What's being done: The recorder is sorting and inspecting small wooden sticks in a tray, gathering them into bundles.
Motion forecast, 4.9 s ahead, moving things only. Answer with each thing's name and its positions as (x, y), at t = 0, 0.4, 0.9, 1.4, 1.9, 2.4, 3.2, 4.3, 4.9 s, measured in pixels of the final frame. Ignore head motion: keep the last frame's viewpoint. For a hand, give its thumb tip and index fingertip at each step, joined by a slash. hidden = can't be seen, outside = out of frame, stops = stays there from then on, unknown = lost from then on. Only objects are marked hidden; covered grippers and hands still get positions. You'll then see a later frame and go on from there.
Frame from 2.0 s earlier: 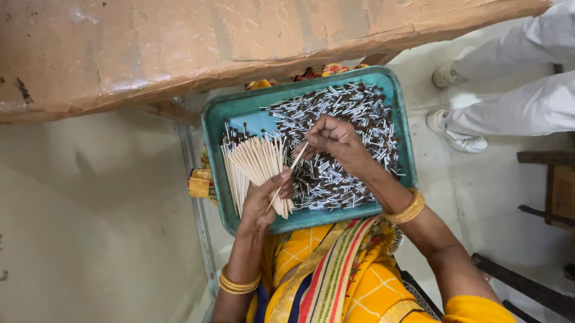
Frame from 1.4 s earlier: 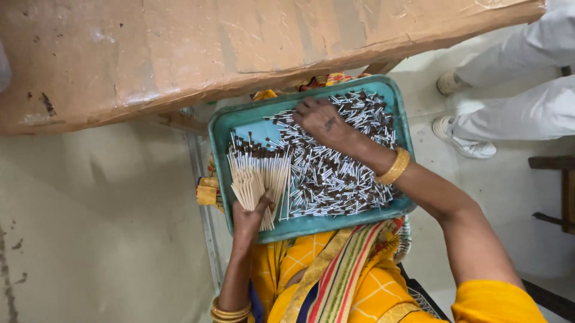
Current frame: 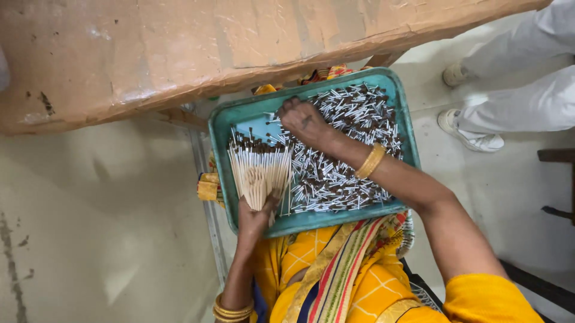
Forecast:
bundle of wooden sticks: (255, 188) (252, 180) (266, 173) (295, 194) (255, 184) (262, 172) (262, 189) (269, 175) (271, 187)
single wooden stick: hidden hidden (288, 182) (298, 169) hidden hidden hidden hidden hidden
left hand: (276, 196)/(273, 191) (275, 184)/(270, 172) (287, 180)/(291, 173) (295, 196)/(289, 182) (274, 188)/(269, 180) (283, 177)/(286, 174) (274, 196)/(272, 184) (289, 180)/(292, 175) (276, 194)/(274, 174)
right hand: (295, 117)/(292, 111) (304, 117)/(300, 112) (313, 133)/(313, 135) (305, 148)/(305, 155) (285, 120)/(279, 115) (308, 130)/(304, 131) (300, 120)/(288, 115) (314, 133)/(313, 135) (294, 125)/(296, 121)

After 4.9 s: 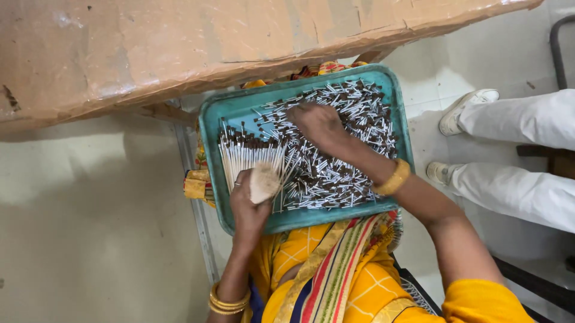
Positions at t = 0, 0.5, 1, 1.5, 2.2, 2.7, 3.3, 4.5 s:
bundle of wooden sticks: (263, 184) (250, 176) (256, 171) (273, 184) (249, 176) (257, 172) (249, 186) (242, 173)
left hand: (269, 191)/(266, 171) (271, 179)/(263, 170) (281, 176)/(283, 172) (275, 183)/(269, 171) (271, 185)/(266, 177) (280, 178)/(282, 172) (267, 189)/(264, 184) (267, 179)/(266, 171)
right hand: (286, 120)/(288, 116) (303, 113)/(297, 112) (303, 129)/(301, 132) (290, 137)/(291, 141) (301, 114)/(305, 111) (302, 134)/(301, 136) (290, 117)/(283, 111) (291, 123)/(290, 120)

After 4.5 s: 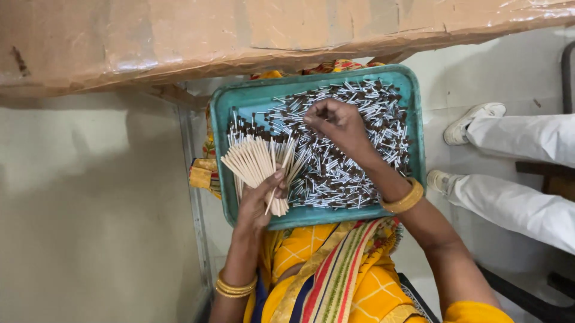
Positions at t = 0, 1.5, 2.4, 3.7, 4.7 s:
bundle of wooden sticks: (254, 167) (251, 184) (268, 167) (264, 166) (255, 175)
left hand: (280, 175)/(279, 167) (271, 189)/(270, 187) (297, 174)/(293, 170) (290, 176)/(292, 166) (276, 180)/(274, 174)
right hand: (309, 120)/(308, 117) (262, 118)/(269, 116) (319, 134)/(317, 138) (317, 126)/(312, 130) (288, 112)/(289, 110)

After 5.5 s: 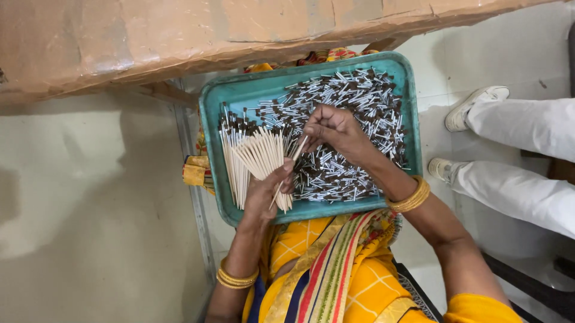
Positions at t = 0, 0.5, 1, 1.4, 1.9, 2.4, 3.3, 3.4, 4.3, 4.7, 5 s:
bundle of wooden sticks: (264, 161) (252, 170) (255, 158) (262, 159) (258, 170) (246, 176) (262, 158) (265, 158) (254, 167) (250, 163) (264, 158)
left hand: (288, 168)/(288, 163) (274, 176)/(272, 173) (279, 166)/(280, 158) (286, 169)/(288, 165) (273, 172)/(269, 167) (268, 177)/(265, 168) (286, 166)/(287, 159) (290, 167)/(291, 161) (274, 174)/(270, 172) (271, 170)/(266, 163) (287, 166)/(287, 159)
right hand: (311, 126)/(310, 131) (285, 100)/(284, 98) (306, 114)/(305, 118) (313, 128)/(314, 132) (306, 107)/(302, 97) (313, 107)/(305, 95) (314, 118)/(309, 121) (316, 121)/(314, 124) (280, 108)/(278, 105) (292, 105)/(290, 97) (313, 122)/(309, 124)

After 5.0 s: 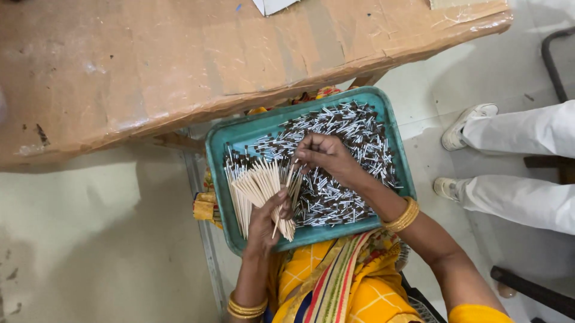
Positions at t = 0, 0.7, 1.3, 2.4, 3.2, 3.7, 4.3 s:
bundle of wooden sticks: (262, 188) (285, 206) (250, 195) (267, 206) (256, 193) (278, 207) (251, 196)
single wooden stick: (284, 199) (291, 181) hidden hidden hidden hidden hidden
left hand: (284, 193)/(284, 187) (287, 206)/(281, 196) (272, 195)/(271, 186) (273, 211)/(271, 199) (280, 196)/(280, 189) (279, 209)/(274, 197) (274, 196)/(270, 184)
right hand: (300, 153)/(298, 155) (294, 161)/(293, 164) (290, 140)/(292, 137) (283, 144)/(278, 138) (299, 153)/(298, 155) (289, 156)/(285, 158) (289, 139)/(288, 133)

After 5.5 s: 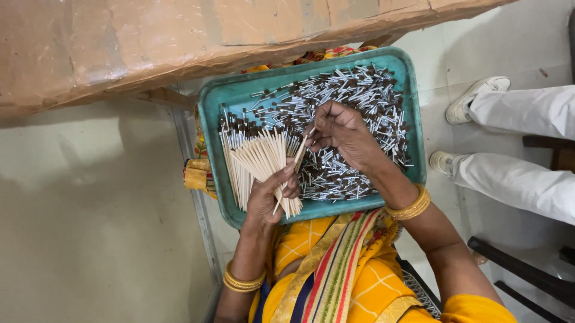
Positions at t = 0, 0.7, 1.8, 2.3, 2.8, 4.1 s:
bundle of wooden sticks: (265, 163) (258, 175) (261, 166) (294, 185) (248, 176) (248, 178)
single wooden stick: hidden hidden (285, 176) (295, 160) hidden hidden
left hand: (290, 170)/(292, 161) (277, 179)/(274, 175) (284, 171)/(286, 166) (295, 180)/(288, 166) (270, 178)/(266, 173) (269, 179)/(264, 172)
right hand: (319, 118)/(319, 123) (291, 104)/(284, 99) (308, 121)/(306, 121) (299, 140)/(299, 144) (285, 100)/(282, 96) (291, 105)/(287, 98)

